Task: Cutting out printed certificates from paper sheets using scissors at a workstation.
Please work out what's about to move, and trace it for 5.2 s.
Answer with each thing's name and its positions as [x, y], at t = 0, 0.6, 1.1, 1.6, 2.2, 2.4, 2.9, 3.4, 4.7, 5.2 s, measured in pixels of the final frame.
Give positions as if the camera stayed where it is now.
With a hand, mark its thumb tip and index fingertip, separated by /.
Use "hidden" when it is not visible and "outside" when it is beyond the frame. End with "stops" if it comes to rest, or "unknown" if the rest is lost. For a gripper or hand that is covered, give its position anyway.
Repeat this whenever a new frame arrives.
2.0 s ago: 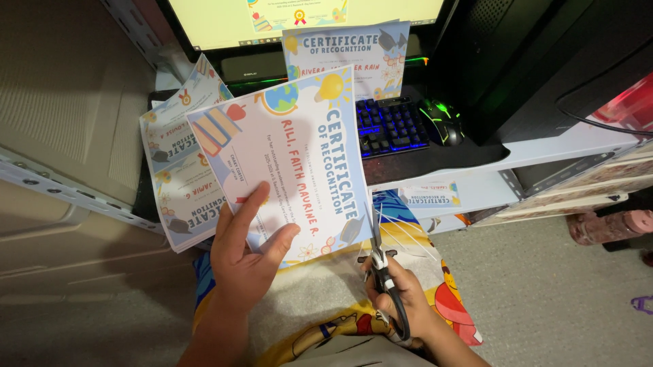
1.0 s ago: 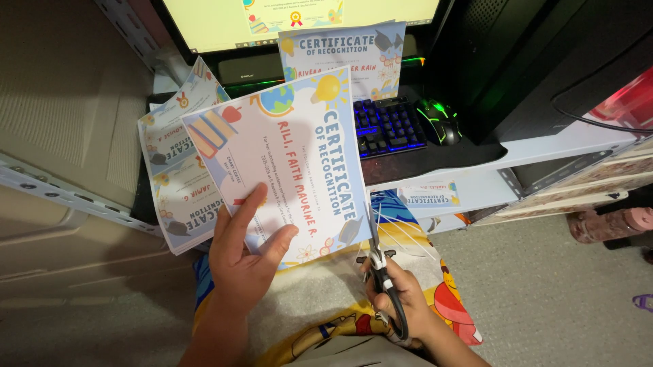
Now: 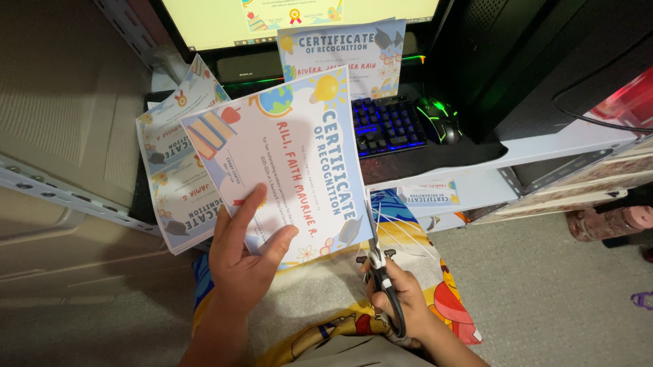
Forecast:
certificate printed "Rili, Faith Maurine R.": [282, 169] [282, 169] [285, 172] [295, 177] [303, 184] [306, 186] [306, 186] [318, 195] [324, 200] [331, 207]
black-handled scissors: [377, 260] [377, 259] [378, 261] [380, 260] [382, 261] [382, 261] [382, 261] [386, 269] [391, 277] [395, 287]
left hand: [292, 230]/[261, 194] [292, 232]/[262, 194] [295, 233]/[264, 197] [300, 237]/[272, 203] [304, 241]/[278, 206] [304, 243]/[279, 207] [305, 243]/[280, 207] [312, 249]/[289, 213] [318, 255]/[296, 216] [323, 260]/[302, 223]
right hand: [377, 299]/[362, 273] [376, 297]/[362, 272] [376, 298]/[363, 273] [377, 298]/[364, 272] [376, 295]/[364, 268] [377, 294]/[364, 269] [374, 294]/[364, 269] [371, 286]/[368, 254] [371, 282]/[367, 252] [375, 283]/[371, 248]

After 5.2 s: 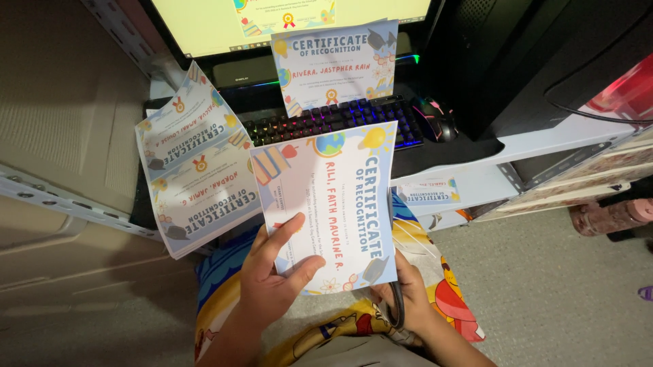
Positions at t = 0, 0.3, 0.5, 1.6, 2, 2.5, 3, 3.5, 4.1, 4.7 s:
certificate printed "Rili, Faith Maurine R.": [328, 207] [328, 207] [329, 209] [328, 227] [327, 226] [332, 230] [332, 230] [333, 231] [337, 236] [336, 235]
black-handled scissors: [394, 284] [394, 285] [395, 288] [396, 312] [395, 311] [397, 316] stops
left hand: [321, 259]/[299, 223] [321, 260]/[300, 222] [320, 262]/[300, 223] [320, 263]/[307, 223] [321, 263]/[307, 222] [322, 265]/[311, 223] [323, 264]/[311, 222] [323, 266]/[312, 224] stops
right hand: [374, 281]/[369, 246] [377, 283]/[368, 247] [378, 283]/[372, 246] [365, 294]/[373, 242] [371, 284]/[374, 242] [367, 294]/[374, 238] [369, 291]/[375, 237] [369, 288]/[375, 240] [370, 290]/[377, 238] [371, 284]/[377, 238]

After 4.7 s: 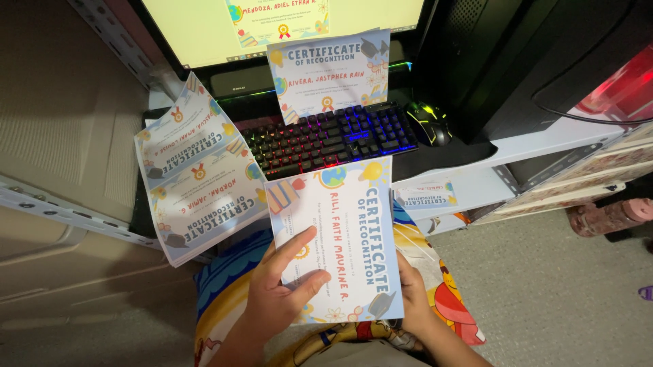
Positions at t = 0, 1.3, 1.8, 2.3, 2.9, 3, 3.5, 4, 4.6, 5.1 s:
certificate printed "Rili, Faith Maurine R.": [334, 241] [340, 251] [344, 254] [347, 256] [345, 255] [345, 255] [317, 243] [286, 283] [327, 232] [322, 226]
black-handled scissors: [396, 324] hidden hidden hidden hidden hidden [379, 245] [386, 208] [402, 208] [428, 211]
left hand: [324, 275]/[313, 233] [328, 283]/[319, 240] [331, 284]/[323, 243] [331, 286]/[325, 244] [330, 285]/[323, 243] [329, 284]/[323, 243] [301, 267]/[297, 226] [272, 274]/[296, 250] [299, 260]/[267, 210] [284, 247]/[288, 230]
right hand: [369, 288]/[374, 243] [374, 278]/[377, 239] [376, 273]/[380, 232] [376, 271]/[380, 234] [378, 266]/[377, 235] [377, 265]/[377, 233] [372, 263]/[363, 238] [365, 249]/[368, 217] [373, 242]/[384, 219] [388, 240]/[404, 216]

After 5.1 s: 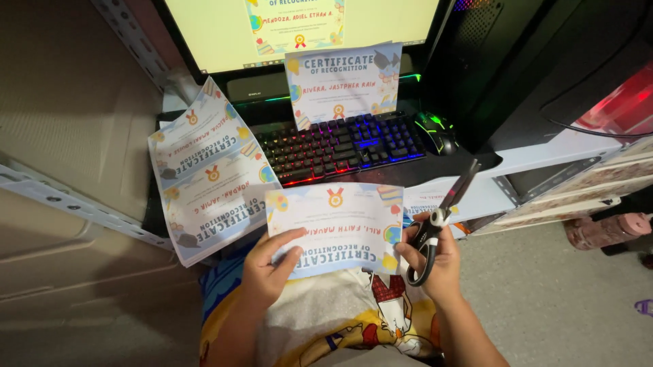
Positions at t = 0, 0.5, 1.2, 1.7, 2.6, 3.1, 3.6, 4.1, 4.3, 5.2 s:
certificate printed "Rili, Faith Maurine R.": [335, 230] [278, 202] [284, 205] [285, 203] [287, 203] stops
black-handled scissors: [439, 218] [397, 260] [390, 260] stops
left hand: [297, 250]/[302, 234] [256, 246]/[240, 227] [262, 250]/[246, 229] [262, 248]/[247, 228] [262, 247]/[248, 227] stops
right hand: [399, 246]/[415, 223] [395, 294]/[377, 264] [395, 298]/[372, 269] [397, 298]/[373, 268] [396, 300]/[373, 268] [397, 299]/[374, 267] [397, 298]/[375, 267] [398, 298]/[375, 268] stops

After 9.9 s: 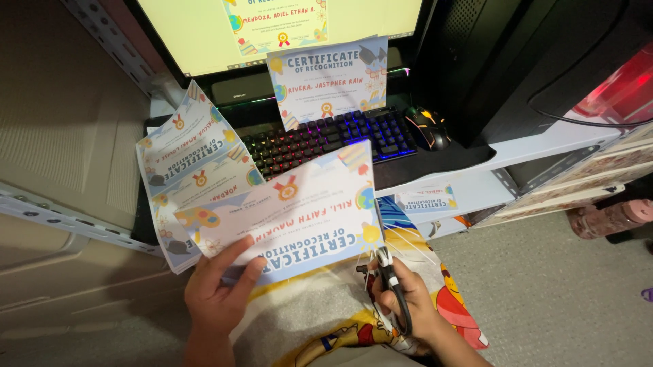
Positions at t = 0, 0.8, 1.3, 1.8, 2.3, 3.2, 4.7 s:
certificate printed "Rili, Faith Maurine R.": [285, 217] [295, 222] [302, 226] [310, 231] [310, 230] [313, 234] [326, 245]
black-handled scissors: [385, 258] [387, 260] [391, 265] [396, 271] [396, 270] [398, 278] [410, 282]
left hand: [258, 261]/[245, 243] [266, 266]/[254, 246] [271, 269]/[260, 248] [276, 275]/[268, 253] [276, 275]/[267, 253] [277, 279]/[270, 257] [284, 287]/[279, 267]
right hand: [385, 294]/[369, 271] [385, 294]/[371, 265] [387, 292]/[375, 247] [378, 284]/[377, 248] [378, 280]/[376, 250] [379, 279]/[378, 250] [391, 282]/[389, 233]

